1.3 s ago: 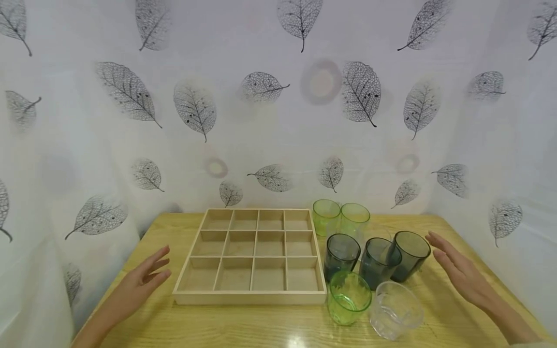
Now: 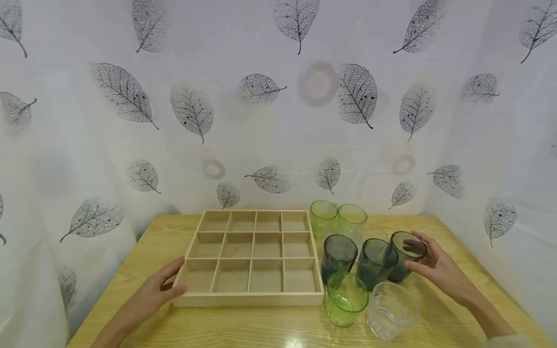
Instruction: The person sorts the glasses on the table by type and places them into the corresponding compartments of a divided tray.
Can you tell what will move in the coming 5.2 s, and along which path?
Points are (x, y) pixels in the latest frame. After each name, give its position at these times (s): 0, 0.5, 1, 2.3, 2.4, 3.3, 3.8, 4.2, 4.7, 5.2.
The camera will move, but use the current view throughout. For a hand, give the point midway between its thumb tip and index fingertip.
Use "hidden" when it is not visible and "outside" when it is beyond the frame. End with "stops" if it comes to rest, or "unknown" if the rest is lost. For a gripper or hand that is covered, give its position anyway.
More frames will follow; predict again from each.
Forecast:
dark gray glass: (404, 256) (405, 257) (416, 258) (414, 212) (407, 209) (337, 194) (302, 195) (281, 199) (261, 201) (247, 201)
right hand: (409, 247) (410, 247) (422, 246) (422, 195) (415, 191) (341, 178) (305, 180) (282, 185) (260, 186) (246, 190)

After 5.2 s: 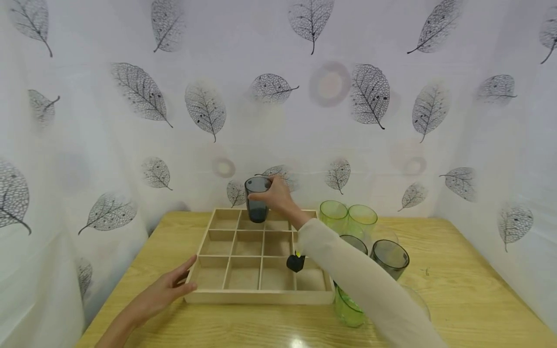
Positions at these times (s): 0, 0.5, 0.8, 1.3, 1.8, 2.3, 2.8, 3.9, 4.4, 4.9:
dark gray glass: (258, 199) (253, 205) (252, 211) stops
right hand: (256, 188) (252, 193) (252, 203) (255, 202) (260, 201) (276, 205) (314, 215) (410, 239) (399, 250) (389, 255)

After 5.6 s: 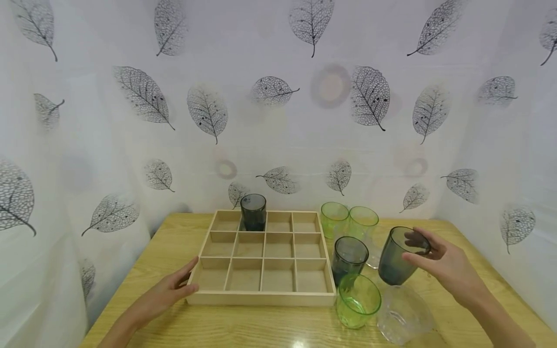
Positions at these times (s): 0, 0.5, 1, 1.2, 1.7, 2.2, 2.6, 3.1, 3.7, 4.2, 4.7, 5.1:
dark gray glass: (402, 255) (401, 232) (368, 209) (348, 203) (313, 200) (293, 200) (285, 203) (280, 213) stops
right hand: (410, 240) (406, 212) (371, 189) (351, 183) (315, 181) (294, 184) (285, 187) (280, 200) (302, 197) (330, 215) (354, 227) (365, 237)

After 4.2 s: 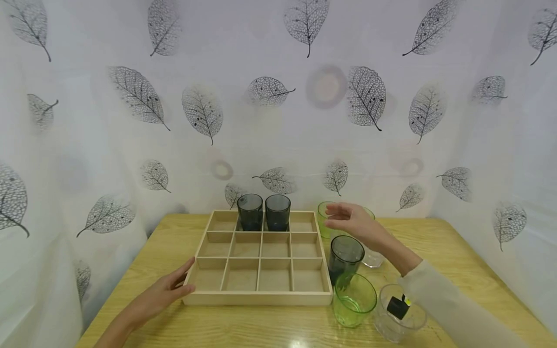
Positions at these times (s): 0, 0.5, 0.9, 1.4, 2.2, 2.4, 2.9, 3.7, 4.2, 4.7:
dark gray glass: (346, 259) (346, 259) (346, 259) (346, 259) (343, 264) (344, 263) (345, 252) (329, 228) (318, 217) (311, 210)
right hand: (326, 216) (350, 227) (361, 238) (361, 249) (346, 252) (345, 252) (346, 236) (333, 210) (320, 201) (314, 194)

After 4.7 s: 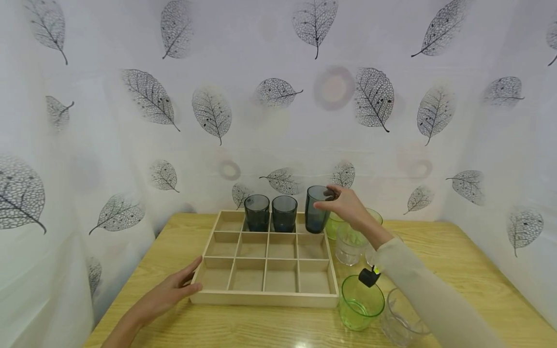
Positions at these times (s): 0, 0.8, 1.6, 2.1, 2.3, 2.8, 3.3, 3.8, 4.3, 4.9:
right hand: (320, 195) (316, 195) (317, 198) (337, 207) (346, 215) (369, 237) (394, 265) (408, 292) (408, 305) (411, 301)

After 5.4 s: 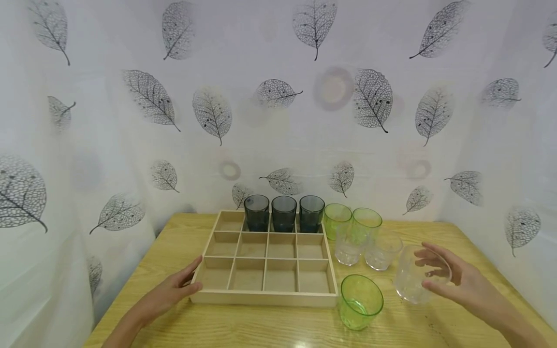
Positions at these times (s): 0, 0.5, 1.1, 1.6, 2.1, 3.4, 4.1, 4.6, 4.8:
clear glass: (421, 274) (404, 247) (366, 234) (325, 227) (289, 226) (254, 237) stops
right hand: (421, 263) (405, 231) (365, 218) (325, 214) (288, 216) (252, 228) (257, 231) (282, 233) (297, 233)

